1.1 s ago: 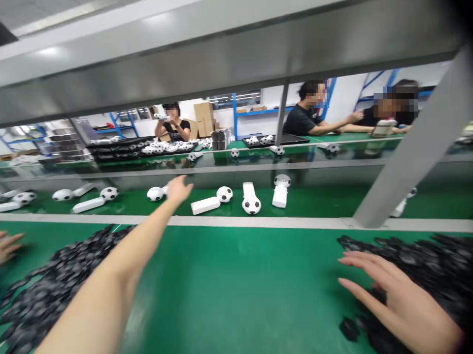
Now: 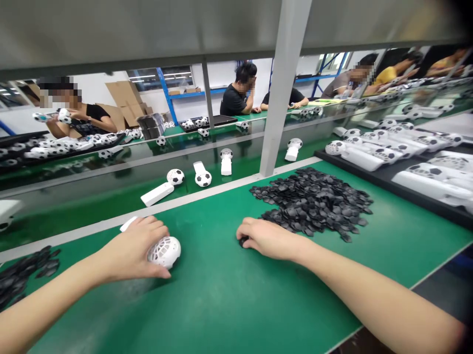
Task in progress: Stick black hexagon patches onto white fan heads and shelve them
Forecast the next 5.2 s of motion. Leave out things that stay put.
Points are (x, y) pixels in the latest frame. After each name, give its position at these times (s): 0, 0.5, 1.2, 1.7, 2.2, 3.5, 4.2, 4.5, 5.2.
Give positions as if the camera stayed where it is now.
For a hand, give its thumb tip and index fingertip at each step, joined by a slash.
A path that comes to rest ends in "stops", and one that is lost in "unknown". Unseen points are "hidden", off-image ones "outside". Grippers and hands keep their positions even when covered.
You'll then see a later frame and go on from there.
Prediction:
white soccer-ball handheld fan: (155, 246) (180, 255) (213, 236) (213, 236) (214, 234) (212, 232) (210, 232) (211, 233) (214, 232)
black hexagon patch: (242, 240) (244, 235) (243, 222) (229, 238) (228, 238) hidden hidden hidden hidden
black hexagon patch: hidden hidden hidden hidden hidden (238, 228) (233, 238) (232, 238) (230, 247)
left hand: (169, 272)/(170, 244) (206, 258)/(192, 233) (234, 241)/(221, 212) (238, 246)/(224, 213) (235, 244)/(226, 216) (211, 237)/(231, 216) (241, 248)/(226, 217) (240, 244)/(229, 223) (238, 258)/(234, 223)
right hand: (246, 244)/(242, 244) (245, 240)/(243, 237) (245, 221)/(242, 223) (231, 242)/(231, 243) (230, 242)/(225, 217) (240, 227)/(236, 229) (237, 239)/(236, 239) (235, 239)/(234, 230) (245, 226)/(247, 217)

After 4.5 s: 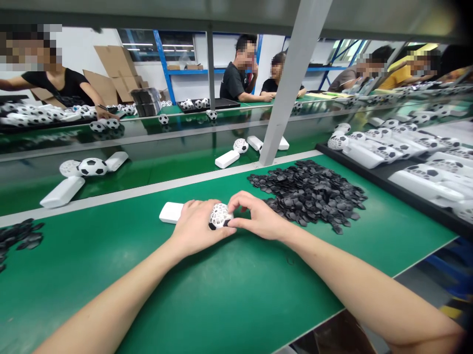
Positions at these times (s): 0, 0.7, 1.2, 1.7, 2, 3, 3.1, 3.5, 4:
white soccer-ball handheld fan: (206, 215) (210, 215) (218, 212) (217, 210) (217, 209) (218, 208) (220, 208) (224, 207) (226, 208)
black hexagon patch: (227, 222) (224, 231) (217, 231) (211, 228) (211, 227) hidden hidden hidden hidden
black hexagon patch: hidden hidden (249, 205) (230, 219) (229, 222) (224, 225) (222, 226) (215, 224) (212, 226)
black hexagon patch: hidden hidden hidden hidden hidden hidden (247, 208) (244, 197) (230, 213)
left hand: (235, 229)/(224, 208) (231, 242)/(230, 208) (228, 240)/(230, 208) (219, 237)/(233, 211) (231, 238)/(233, 210) (227, 232)/(226, 209) (225, 233)/(228, 210) (224, 228)/(226, 206) (219, 232)/(228, 207)
right hand: (230, 223)/(229, 215) (241, 212)/(243, 203) (247, 207)/(248, 208) (234, 219)/(229, 223) (232, 223)/(228, 225) (251, 209)/(250, 206) (250, 211)/(248, 210) (247, 201)/(240, 200) (233, 216)/(229, 213)

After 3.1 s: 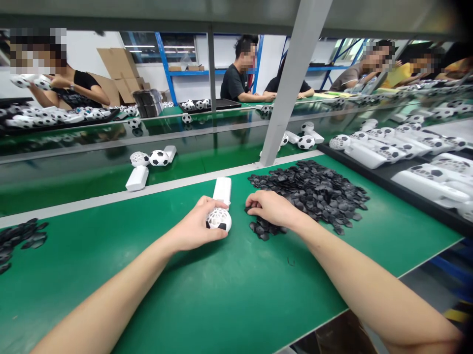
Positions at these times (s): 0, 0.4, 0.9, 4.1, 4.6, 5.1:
black hexagon patch: (222, 226) (215, 224) (212, 226) hidden hidden hidden
black hexagon patch: (248, 208) (244, 198) (231, 214) hidden hidden hidden
right hand: (251, 211)/(249, 210) (247, 201)/(240, 201) (234, 216)/(229, 213) outside outside unknown

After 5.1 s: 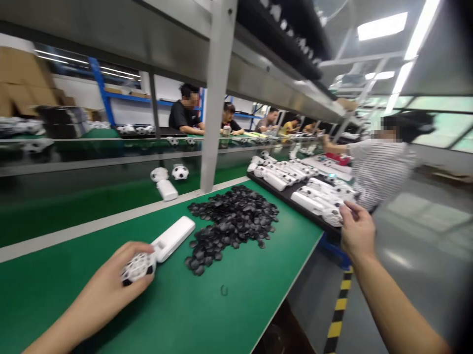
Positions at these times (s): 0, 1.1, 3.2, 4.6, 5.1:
white soccer-ball handheld fan: (155, 254) (180, 242) (171, 180) stops
white soccer-ball handheld fan: hidden hidden outside (73, 302) (98, 289)
left hand: (151, 266)/(153, 251) (154, 290)/(158, 251) outside (155, 293)/(151, 251) (143, 292)/(144, 251)

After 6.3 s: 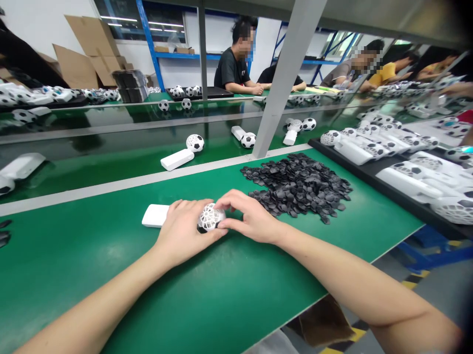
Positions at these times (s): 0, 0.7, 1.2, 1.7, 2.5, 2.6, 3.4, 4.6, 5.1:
white soccer-ball handheld fan: (196, 217) (198, 216) (203, 213) (203, 211) stops
black hexagon patch: (220, 224) (216, 229) (207, 234) (204, 234) hidden hidden hidden hidden hidden
black hexagon patch: hidden hidden hidden (226, 224) (219, 225) (217, 225) (219, 226) (221, 224) (218, 229)
left hand: (226, 228)/(217, 206) (223, 237)/(216, 205) (218, 240)/(223, 211) (219, 243)/(222, 213) (223, 232)/(222, 216) (224, 233)/(222, 218) (223, 230)/(221, 214) (222, 240)/(218, 211) (221, 237)/(221, 213)
right hand: (219, 224)/(214, 212) (244, 196)/(246, 193) (251, 193)/(248, 194) (226, 227)/(226, 227) (219, 229)/(222, 227) (216, 230)/(221, 227) (219, 228)/(222, 223) (223, 228)/(222, 227) (217, 232)/(221, 231)

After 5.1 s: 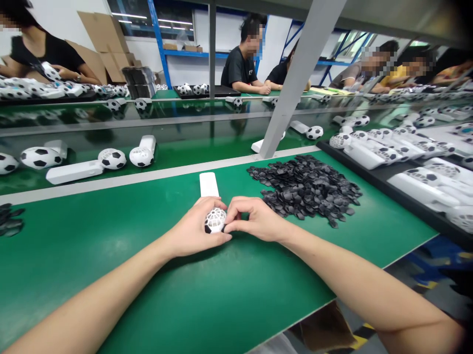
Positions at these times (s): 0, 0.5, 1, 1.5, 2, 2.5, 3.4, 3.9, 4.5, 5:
white soccer-ball handheld fan: (213, 207) (214, 206) (215, 209) (211, 203) (216, 210) (218, 207) (219, 209) (218, 210) (218, 210) (200, 178)
black hexagon patch: (225, 227) (225, 227) (220, 230) (200, 221) (199, 227) (200, 225) hidden hidden hidden hidden
black hexagon patch: hidden hidden hidden hidden hidden (221, 217) (217, 221) (216, 220) (216, 223) (191, 189)
left hand: (228, 235)/(227, 211) (225, 233)/(230, 215) (224, 243)/(227, 213) (203, 230)/(215, 203) (198, 238)/(220, 210) (213, 237)/(218, 208) (217, 227)/(221, 211) (215, 225)/(219, 211) (217, 226)/(214, 209) (198, 189)/(190, 175)
right hand: (224, 230)/(228, 229) (223, 230)/(231, 220) (264, 195)/(262, 196) (261, 190)/(258, 192) (262, 188)/(256, 190) (226, 220)/(220, 224) (216, 222)/(219, 221) (215, 222)/(220, 220) (214, 223)/(221, 218) (246, 196)/(248, 192)

